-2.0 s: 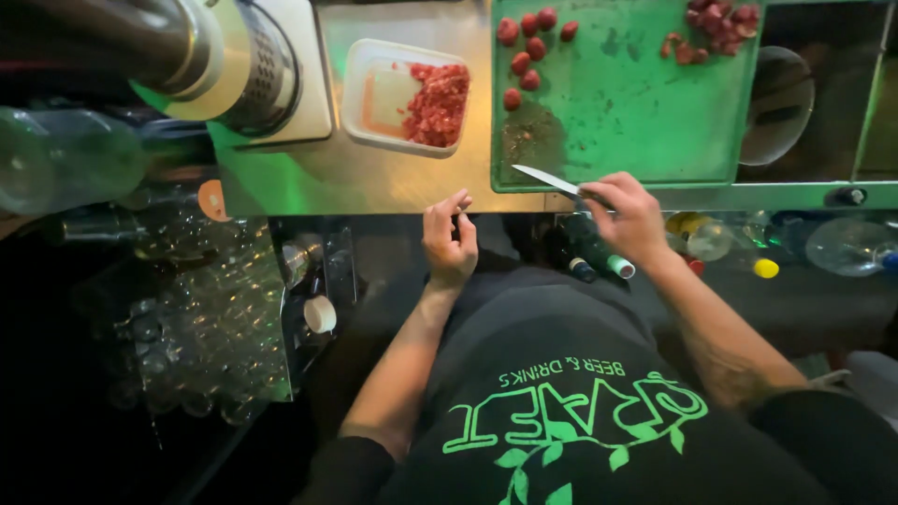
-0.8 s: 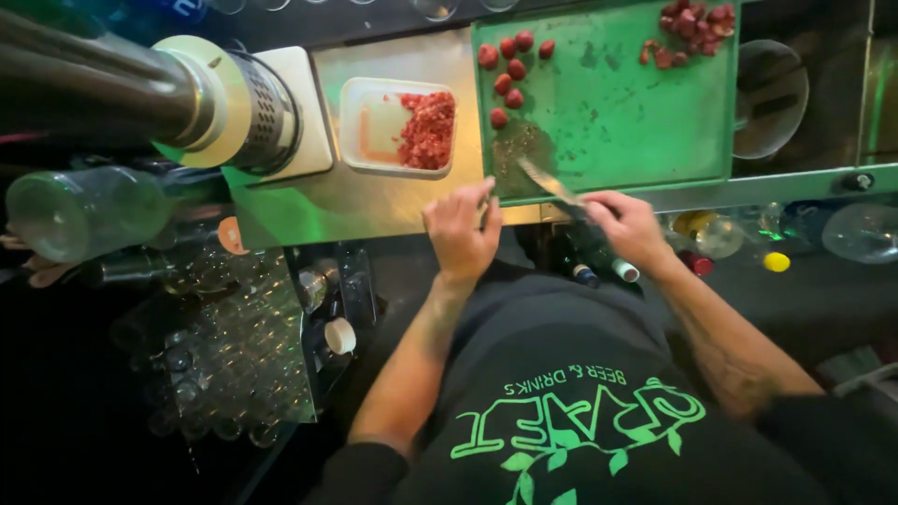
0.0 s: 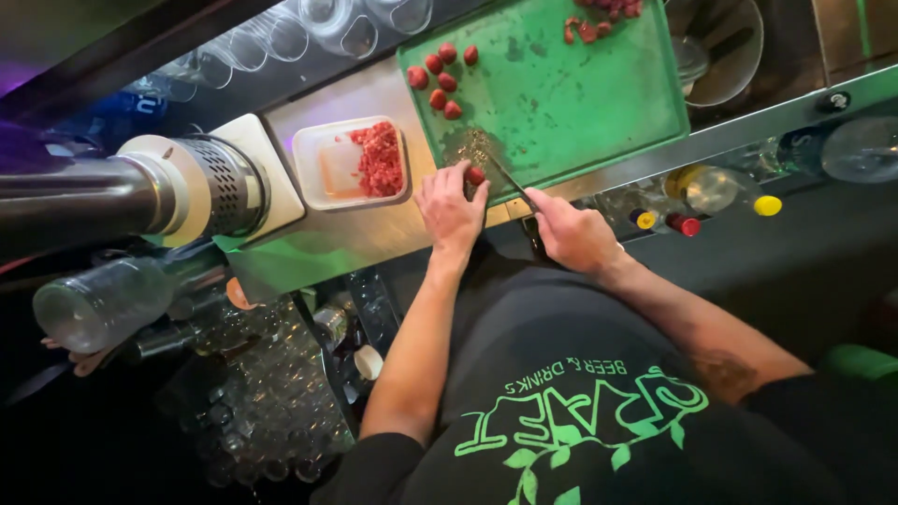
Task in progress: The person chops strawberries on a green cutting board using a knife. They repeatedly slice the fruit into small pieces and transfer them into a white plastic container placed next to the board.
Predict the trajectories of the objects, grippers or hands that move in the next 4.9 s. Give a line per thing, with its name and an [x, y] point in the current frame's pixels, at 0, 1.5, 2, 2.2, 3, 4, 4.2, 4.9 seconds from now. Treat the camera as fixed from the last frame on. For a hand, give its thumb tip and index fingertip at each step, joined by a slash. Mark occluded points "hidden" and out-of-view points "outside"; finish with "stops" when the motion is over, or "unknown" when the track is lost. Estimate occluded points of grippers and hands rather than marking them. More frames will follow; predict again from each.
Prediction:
small kitchen knife: [515, 187] [503, 192] [496, 199] [495, 198] [494, 200] [498, 214] [507, 218] [504, 193]
left hand: [487, 187]/[468, 163] [478, 186]/[470, 176] [476, 187]/[470, 178] [474, 187]/[471, 178] [472, 188]/[471, 181] [464, 169]/[466, 161] [483, 163]/[477, 148] [474, 197]/[469, 185]
right hand: [538, 214]/[525, 189] [533, 222]/[513, 198] [526, 227]/[503, 205] [524, 227]/[500, 205] [525, 226]/[503, 205] [530, 242]/[514, 221] [540, 243]/[525, 221] [542, 206]/[513, 193]

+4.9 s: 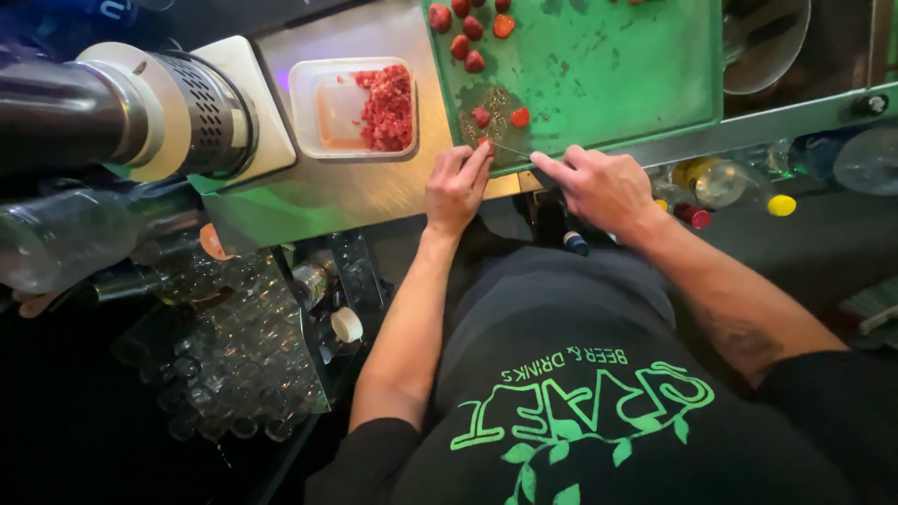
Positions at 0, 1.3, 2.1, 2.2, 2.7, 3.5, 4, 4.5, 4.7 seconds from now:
small kitchen knife: [528, 157] [524, 155] [523, 160] [525, 157] [518, 159] [530, 161] [529, 168] [504, 166] [503, 165]
right hand: [567, 177]/[538, 159] [563, 177]/[535, 158] [557, 179]/[532, 164] [564, 178]/[536, 161] [549, 179]/[524, 163] [575, 187]/[549, 166] [556, 202]/[543, 175] [530, 203]/[511, 172] [528, 203]/[511, 171]

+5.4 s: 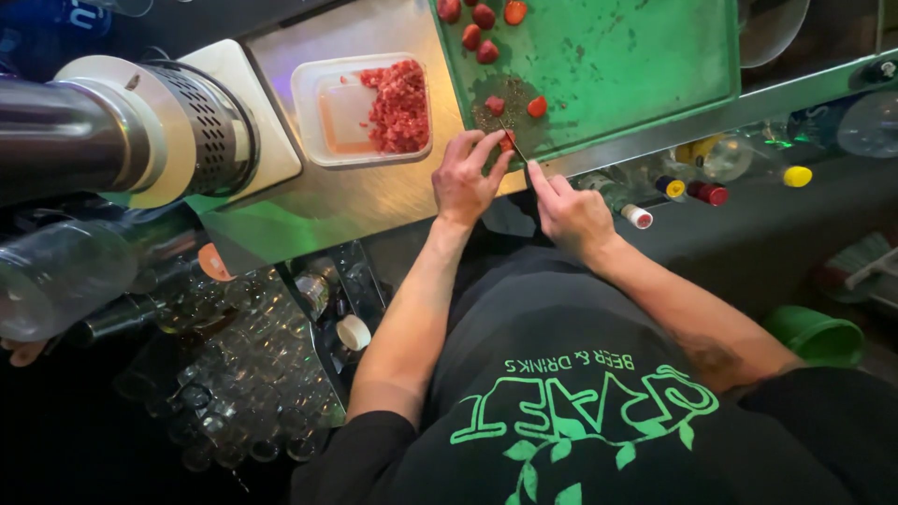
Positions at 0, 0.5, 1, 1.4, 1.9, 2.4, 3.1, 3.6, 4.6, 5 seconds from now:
small kitchen knife: [523, 159] [517, 150] [512, 152] [517, 155] [506, 148] [542, 166] [542, 139] [475, 134] [543, 134] [546, 124]
red strawberry: [507, 140] [507, 139] [506, 139] [504, 141] [505, 140] [505, 142] [512, 138] [449, 134] hidden hidden
left hand: [513, 151]/[501, 135] [512, 151]/[499, 135] [507, 153]/[496, 138] [504, 154]/[493, 139] [502, 152]/[494, 140] [479, 155]/[487, 131] [494, 161]/[512, 128] [459, 215]/[459, 186] [499, 153]/[502, 108] [500, 154]/[509, 106]
right hand: [544, 195]/[527, 165] [541, 190]/[524, 159] [537, 194]/[520, 164] [535, 191]/[519, 163] [528, 187]/[508, 159] [585, 177]/[566, 168] [577, 144]/[550, 135] [532, 147]/[500, 134] [581, 140]/[564, 135] [578, 133]/[564, 125]

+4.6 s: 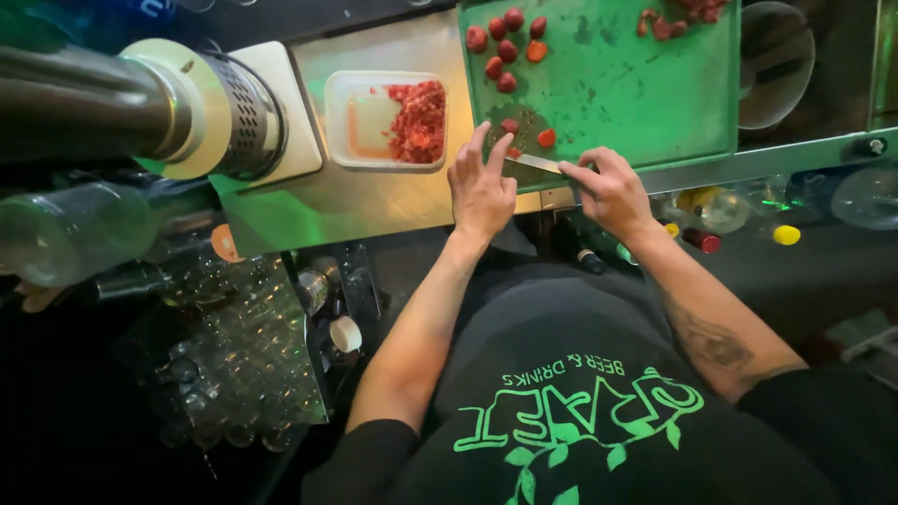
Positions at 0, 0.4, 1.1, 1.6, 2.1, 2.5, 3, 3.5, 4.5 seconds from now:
small kitchen knife: [544, 164] [548, 156] [452, 153] [613, 169] [607, 166] [566, 167] [558, 167] stops
bright red strawberry piece: [546, 137] [546, 137] [546, 137] [546, 137] [523, 158] stops
left hand: [502, 176]/[509, 136] [503, 178]/[515, 135] [460, 229]/[464, 198] [547, 158]/[542, 132] [521, 169]/[530, 164] [527, 166]/[529, 157] stops
right hand: [579, 174]/[563, 168] [577, 167]/[564, 159] [480, 158]/[472, 153] [638, 199]/[634, 182] [624, 193]/[622, 172] [603, 196]/[581, 174] [592, 189]/[566, 169] [594, 193]/[569, 173] [595, 200]/[566, 175]

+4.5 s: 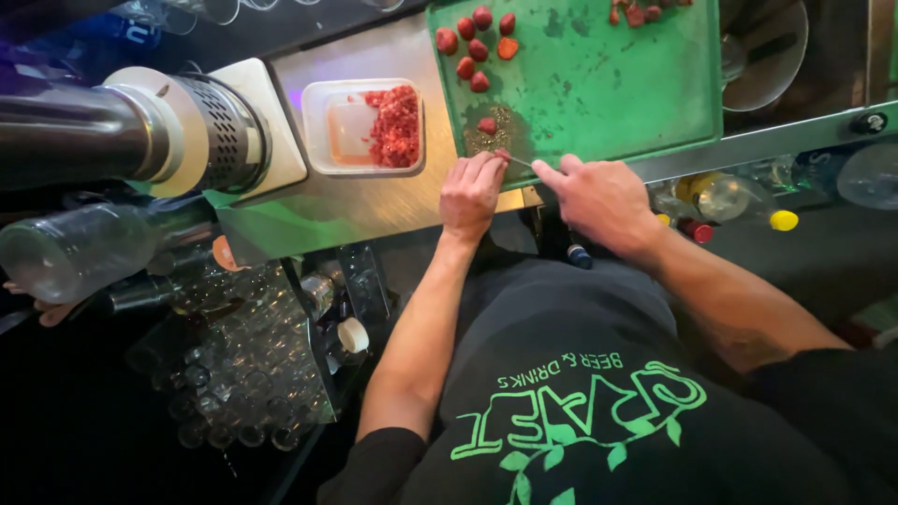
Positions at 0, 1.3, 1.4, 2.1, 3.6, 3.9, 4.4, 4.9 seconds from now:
small kitchen knife: [529, 164] [546, 170] [554, 168] [521, 163] [514, 150] [508, 159] stops
right hand: [569, 193]/[538, 169] [593, 200]/[564, 175] [598, 205]/[570, 175] [541, 205]/[528, 175] [528, 194]/[515, 162] [525, 205]/[512, 174] stops

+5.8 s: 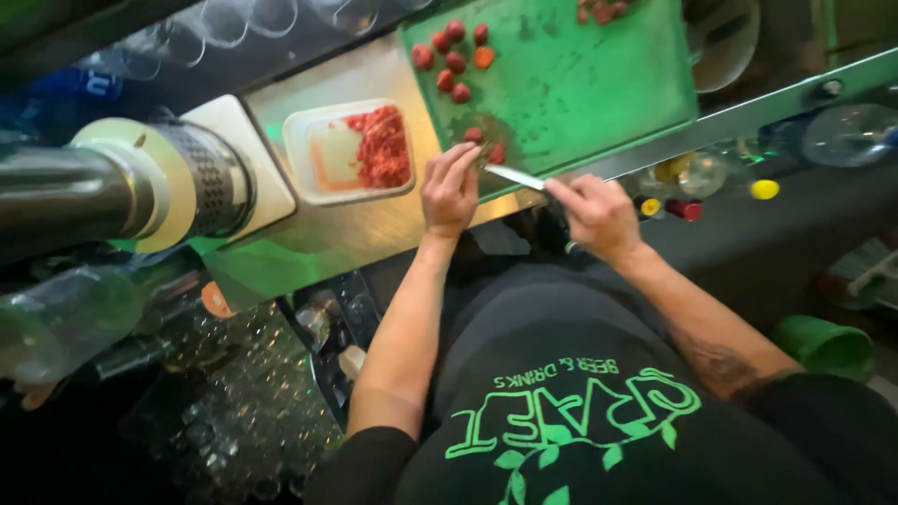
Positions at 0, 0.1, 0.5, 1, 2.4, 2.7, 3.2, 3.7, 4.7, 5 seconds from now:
small kitchen knife: [525, 178] [518, 188] [527, 193] [534, 186] [407, 158] [509, 184] [473, 227] [440, 266] [513, 192] [539, 165]
dark red strawberry piece: [473, 135] [473, 135] [473, 135] [473, 135] [473, 135] [473, 135] hidden hidden hidden [482, 163]
left hand: [470, 160]/[479, 147] [468, 166]/[479, 146] [479, 157]/[490, 149] [487, 155]/[499, 146] [435, 231]/[441, 221] [445, 232]/[453, 222] [393, 232]/[381, 223] [395, 298]/[390, 287] [483, 177]/[490, 171] [493, 173]/[493, 161]
right hand: [570, 197]/[547, 183] [565, 204]/[537, 192] [560, 204]/[548, 198] [569, 197]/[554, 188] [440, 165]/[429, 156] [548, 195]/[537, 187] [490, 250]/[479, 244] [474, 274]/[457, 266] [548, 187]/[524, 172] [582, 193]/[556, 167]

